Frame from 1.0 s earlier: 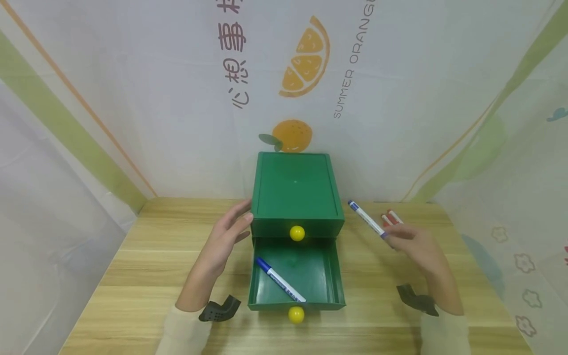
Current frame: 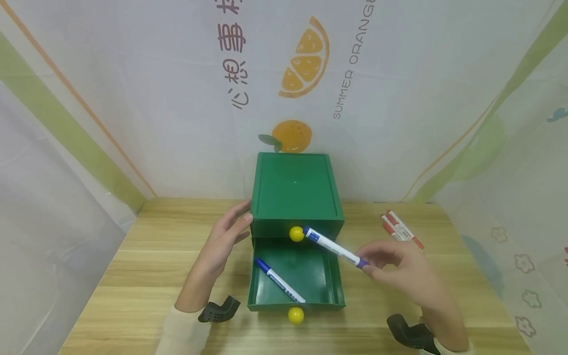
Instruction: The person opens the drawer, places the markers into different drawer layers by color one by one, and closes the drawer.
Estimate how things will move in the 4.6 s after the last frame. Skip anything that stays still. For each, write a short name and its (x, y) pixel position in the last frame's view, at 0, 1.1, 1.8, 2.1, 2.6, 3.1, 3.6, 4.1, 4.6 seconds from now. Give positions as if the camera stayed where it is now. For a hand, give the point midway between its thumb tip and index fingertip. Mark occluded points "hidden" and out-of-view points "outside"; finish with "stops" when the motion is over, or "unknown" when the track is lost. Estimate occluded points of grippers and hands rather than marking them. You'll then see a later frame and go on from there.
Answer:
white marker with blue cap: (337, 248) (296, 269) (290, 272) (288, 273) (286, 273) (286, 273) (286, 273) (286, 273) hidden
green drawer with yellow knob: (296, 284) (296, 284) (296, 284) (296, 284) (296, 284) (296, 284) (294, 269) (293, 255) (293, 247)
right hand: (356, 264) (309, 278) (304, 288) (306, 286) (329, 293) (338, 305) (334, 289) (333, 262) (332, 246)

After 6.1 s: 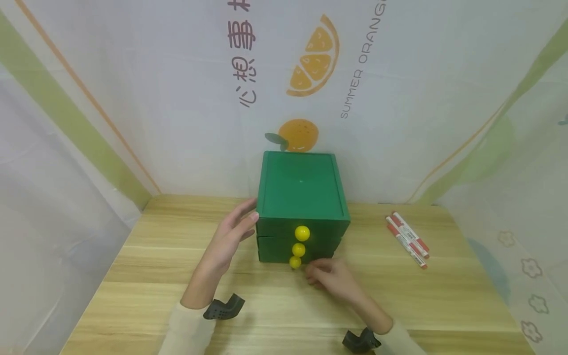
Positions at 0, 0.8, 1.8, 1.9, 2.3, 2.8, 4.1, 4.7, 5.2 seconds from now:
green drawer with yellow knob: (296, 257) (295, 259) (296, 265) (296, 264) (296, 264) (296, 265) (297, 288) stops
right hand: (303, 272) (287, 272) (324, 274) (329, 269) (331, 261) (330, 263) (330, 283) (342, 272) (383, 247)

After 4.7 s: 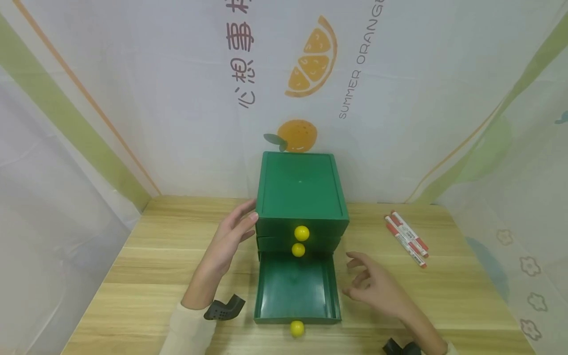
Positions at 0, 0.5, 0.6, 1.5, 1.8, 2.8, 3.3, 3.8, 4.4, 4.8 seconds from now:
white marker with red cap: (409, 248) (409, 247) (409, 247) (408, 246) (409, 246) (392, 241) (383, 250) (369, 266) (331, 273) (307, 282)
right hand: (342, 271) (382, 246) (389, 245) (414, 257) (414, 260) (405, 259) (398, 267) (387, 279) (349, 286) (326, 290)

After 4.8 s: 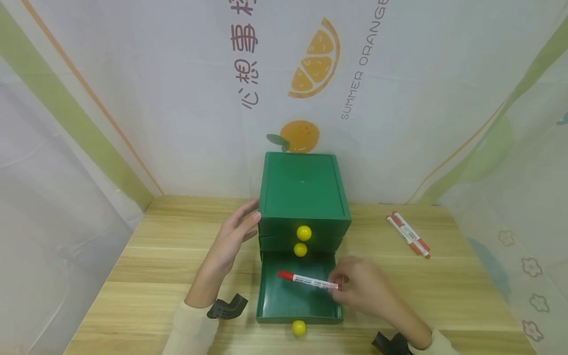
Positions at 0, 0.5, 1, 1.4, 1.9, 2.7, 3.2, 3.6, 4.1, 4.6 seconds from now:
white marker with red cap: (309, 281) (296, 289) (290, 294) (288, 295) (287, 297) (288, 303) stops
right hand: (328, 290) (313, 296) (306, 305) (303, 309) (304, 311) (314, 290) (356, 262) (389, 250) (405, 246) (408, 247)

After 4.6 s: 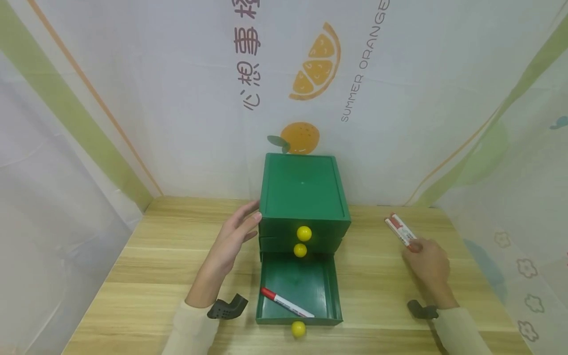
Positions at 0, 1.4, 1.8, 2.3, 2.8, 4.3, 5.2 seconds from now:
white marker with red cap: (401, 236) (388, 240) (381, 243) (375, 255) (364, 266) (298, 280) (292, 290)
right hand: (406, 248) (394, 253) (389, 256) (385, 267) (375, 277) (311, 284) (304, 297)

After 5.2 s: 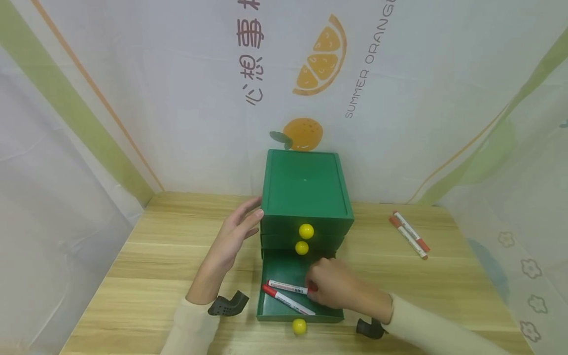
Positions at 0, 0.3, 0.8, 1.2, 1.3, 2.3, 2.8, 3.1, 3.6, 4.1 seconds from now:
right hand: (305, 295) (306, 297) (306, 299) (306, 299) (305, 300) (332, 273) (358, 253) (376, 242) (401, 240) (409, 245)

